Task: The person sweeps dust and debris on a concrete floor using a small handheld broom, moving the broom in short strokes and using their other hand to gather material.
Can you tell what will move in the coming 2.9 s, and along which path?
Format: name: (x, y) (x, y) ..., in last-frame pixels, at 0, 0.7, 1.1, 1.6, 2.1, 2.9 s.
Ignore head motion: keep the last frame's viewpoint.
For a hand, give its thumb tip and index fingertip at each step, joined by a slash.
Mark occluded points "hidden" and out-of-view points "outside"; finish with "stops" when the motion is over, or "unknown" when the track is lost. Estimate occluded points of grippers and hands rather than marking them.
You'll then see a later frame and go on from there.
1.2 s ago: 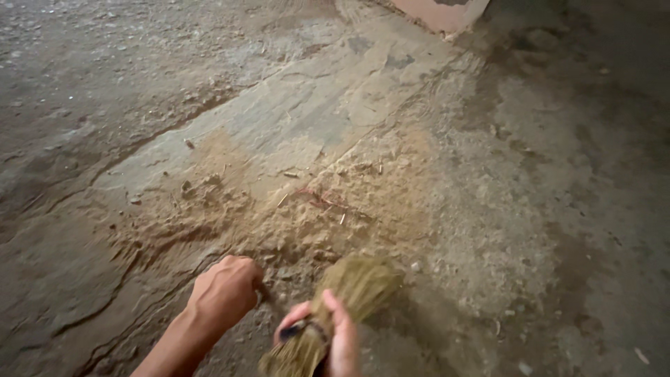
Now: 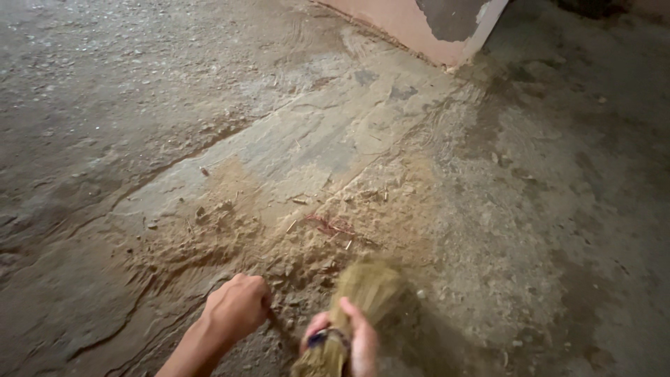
small straw hand broom: (348, 317) (325, 311) (357, 328) (346, 324) (333, 319) (296, 296)
left hand: (262, 308)/(263, 306) (255, 307)/(260, 306) (253, 310)/(261, 312) (234, 326)/(264, 329) (226, 292)/(237, 298) (221, 288)/(225, 293)
right hand: (345, 300)/(324, 322) (322, 310)/(304, 330) (338, 325)/(325, 330) (330, 309)/(309, 327) (319, 301)/(300, 319) (292, 299)/(276, 326)

